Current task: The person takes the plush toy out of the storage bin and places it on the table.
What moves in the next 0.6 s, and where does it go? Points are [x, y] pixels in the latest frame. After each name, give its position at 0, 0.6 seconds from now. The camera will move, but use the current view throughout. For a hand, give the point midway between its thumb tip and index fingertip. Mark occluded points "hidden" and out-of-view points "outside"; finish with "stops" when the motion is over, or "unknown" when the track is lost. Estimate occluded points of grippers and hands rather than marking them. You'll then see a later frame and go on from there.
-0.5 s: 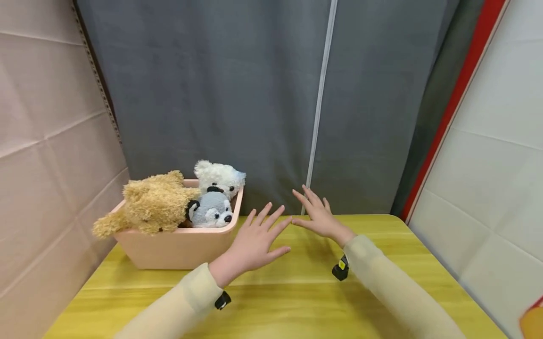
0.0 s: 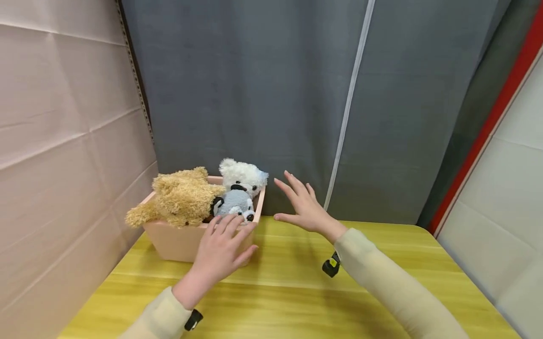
left hand: [255, 236] [233, 229]
right hand: [274, 199] [204, 208]

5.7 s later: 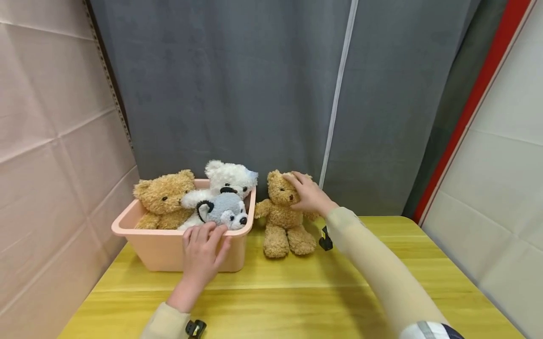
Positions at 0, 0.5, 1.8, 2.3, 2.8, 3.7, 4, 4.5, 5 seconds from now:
grey and white husky plush: [224, 214] [224, 214] [221, 215] [220, 215] [219, 214] [224, 208] [231, 204] [226, 209] [224, 210]
right hand: [287, 192] [282, 181] [219, 216] [218, 215] [218, 216] [222, 200] [227, 194] [223, 200] [222, 210]

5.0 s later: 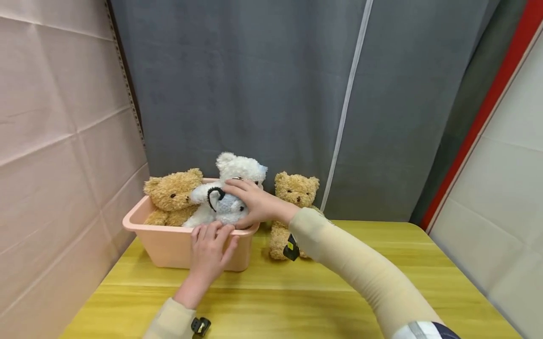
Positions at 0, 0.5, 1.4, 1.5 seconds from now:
right hand: [227, 209] [224, 212] [229, 189] [231, 187]

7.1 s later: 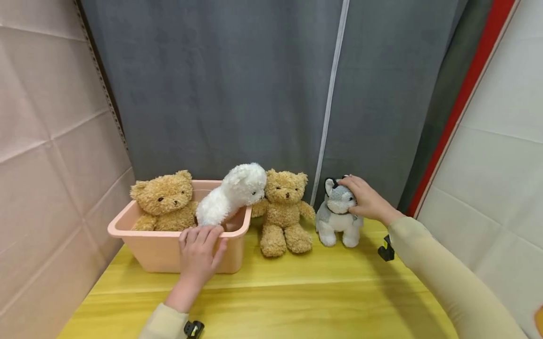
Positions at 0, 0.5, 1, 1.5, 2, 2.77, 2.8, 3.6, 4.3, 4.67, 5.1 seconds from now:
right hand: [346, 195] [346, 201] [342, 202] [342, 202] [345, 201] [332, 188] [329, 186] [255, 186] [237, 187] [233, 181] [228, 186]

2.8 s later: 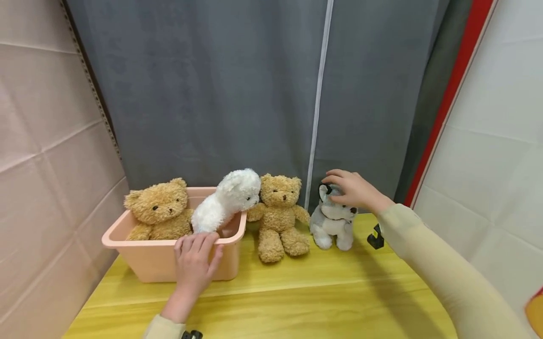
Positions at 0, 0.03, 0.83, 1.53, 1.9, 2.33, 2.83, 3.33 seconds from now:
white teddy bear: [222, 202] [222, 202] [222, 202] [214, 204] [212, 203] [214, 207] [198, 217] [200, 214]
right hand: [326, 190] [323, 189] [250, 191] [231, 193] [228, 187] [222, 192] [198, 212] [202, 204]

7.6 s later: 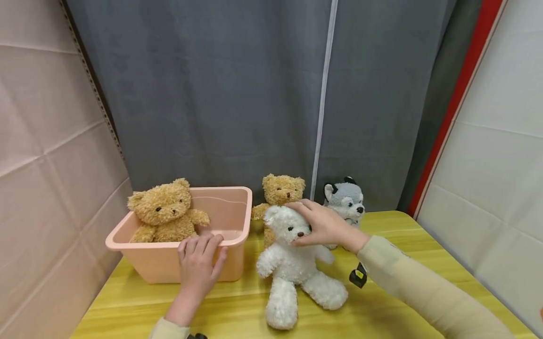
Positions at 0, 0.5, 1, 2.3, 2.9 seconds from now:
right hand: [289, 226] [290, 222] [293, 221] [290, 201] [235, 182]

